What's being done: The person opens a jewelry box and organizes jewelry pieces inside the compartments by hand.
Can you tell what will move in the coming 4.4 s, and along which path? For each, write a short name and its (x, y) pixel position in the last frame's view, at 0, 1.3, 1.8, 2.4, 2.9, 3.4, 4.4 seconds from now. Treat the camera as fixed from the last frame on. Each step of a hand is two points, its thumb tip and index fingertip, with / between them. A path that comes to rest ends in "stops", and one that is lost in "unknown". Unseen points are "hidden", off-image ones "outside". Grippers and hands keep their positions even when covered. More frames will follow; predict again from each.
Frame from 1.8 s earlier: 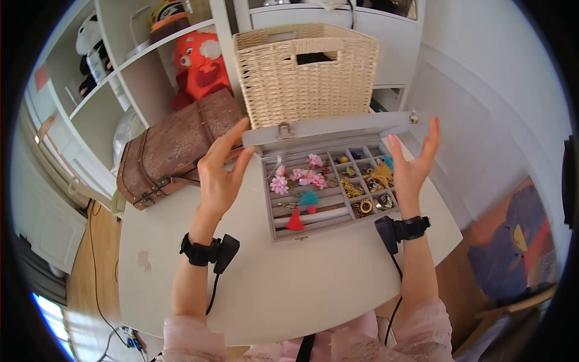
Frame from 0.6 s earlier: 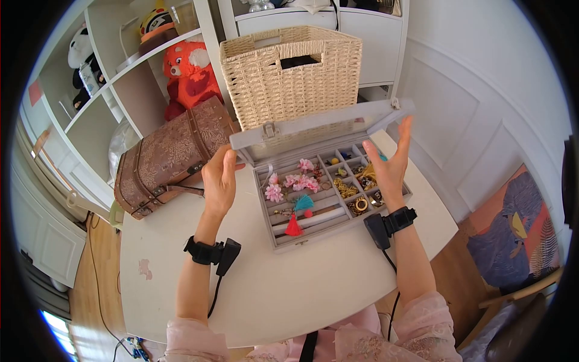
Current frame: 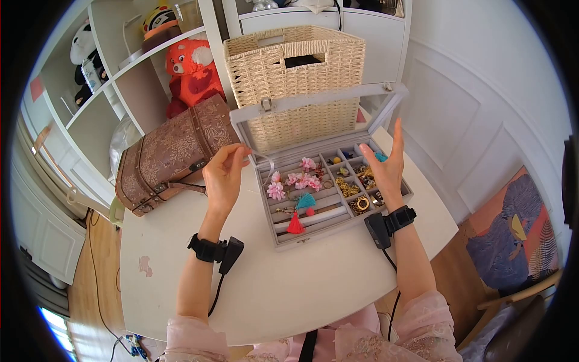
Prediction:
left hand: (241, 150)/(244, 146) (266, 188)/(245, 154) (267, 178)/(261, 166) (276, 196)/(274, 181) (270, 191)/(273, 181) (273, 190)/(271, 183) (266, 189)/(265, 185)
right hand: (362, 146)/(398, 120) (367, 143)/(394, 125) (367, 144)/(392, 125) (369, 143)/(390, 126) (369, 143)/(389, 126) (368, 143)/(387, 127) (368, 144)/(384, 129)

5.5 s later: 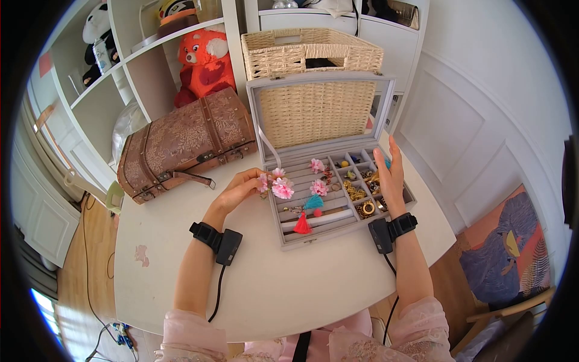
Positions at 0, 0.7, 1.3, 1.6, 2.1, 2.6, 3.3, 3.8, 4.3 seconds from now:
pink flower cluster hair ornament: (276, 185) (271, 187) (259, 191) stops

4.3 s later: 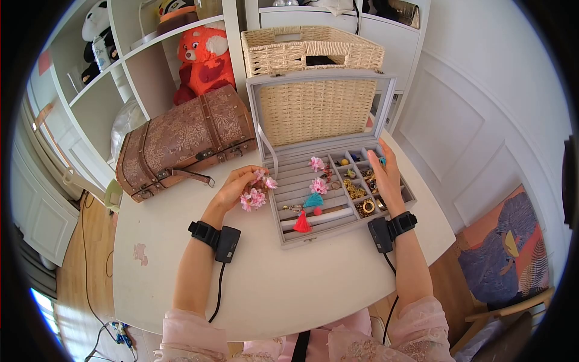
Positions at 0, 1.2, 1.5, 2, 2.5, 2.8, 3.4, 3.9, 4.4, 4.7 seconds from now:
right hand: (370, 153)/(380, 140) (366, 155)/(376, 142) (364, 157)/(375, 143) (362, 158)/(372, 143) (361, 160)/(370, 145) (360, 161)/(369, 147) (357, 163)/(367, 148) (357, 165)/(366, 149) stops

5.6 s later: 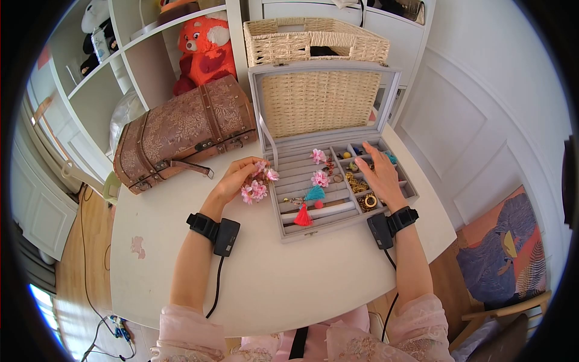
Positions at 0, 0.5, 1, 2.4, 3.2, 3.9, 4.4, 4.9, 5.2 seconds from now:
pink flower cluster hair ornament: (258, 182) (258, 183) (257, 183) (258, 183) (258, 183) (259, 183) (259, 182) (294, 179) (293, 180)
left hand: (257, 167)/(268, 165) (258, 166)/(268, 165) (258, 166)/(268, 165) (257, 167)/(268, 165) (257, 167)/(268, 165) (259, 166)/(268, 165) (259, 164)/(268, 165) (282, 169)/(284, 165) (285, 173)/(287, 163)

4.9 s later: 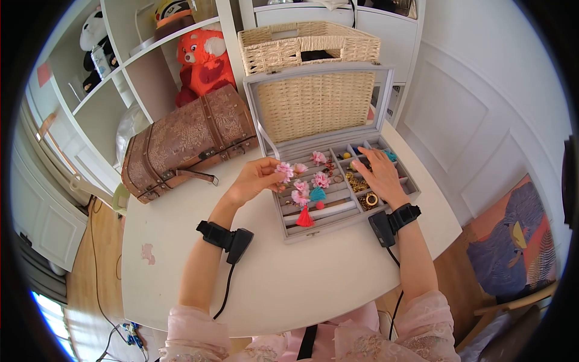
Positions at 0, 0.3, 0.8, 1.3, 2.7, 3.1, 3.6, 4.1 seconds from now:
left hand: (282, 173)/(284, 168) (286, 177)/(288, 167) (288, 187)/(290, 179) (283, 192)/(285, 185) (284, 188)/(292, 177) (283, 186)/(285, 177) (282, 176)/(282, 172) (279, 177)/(281, 170)

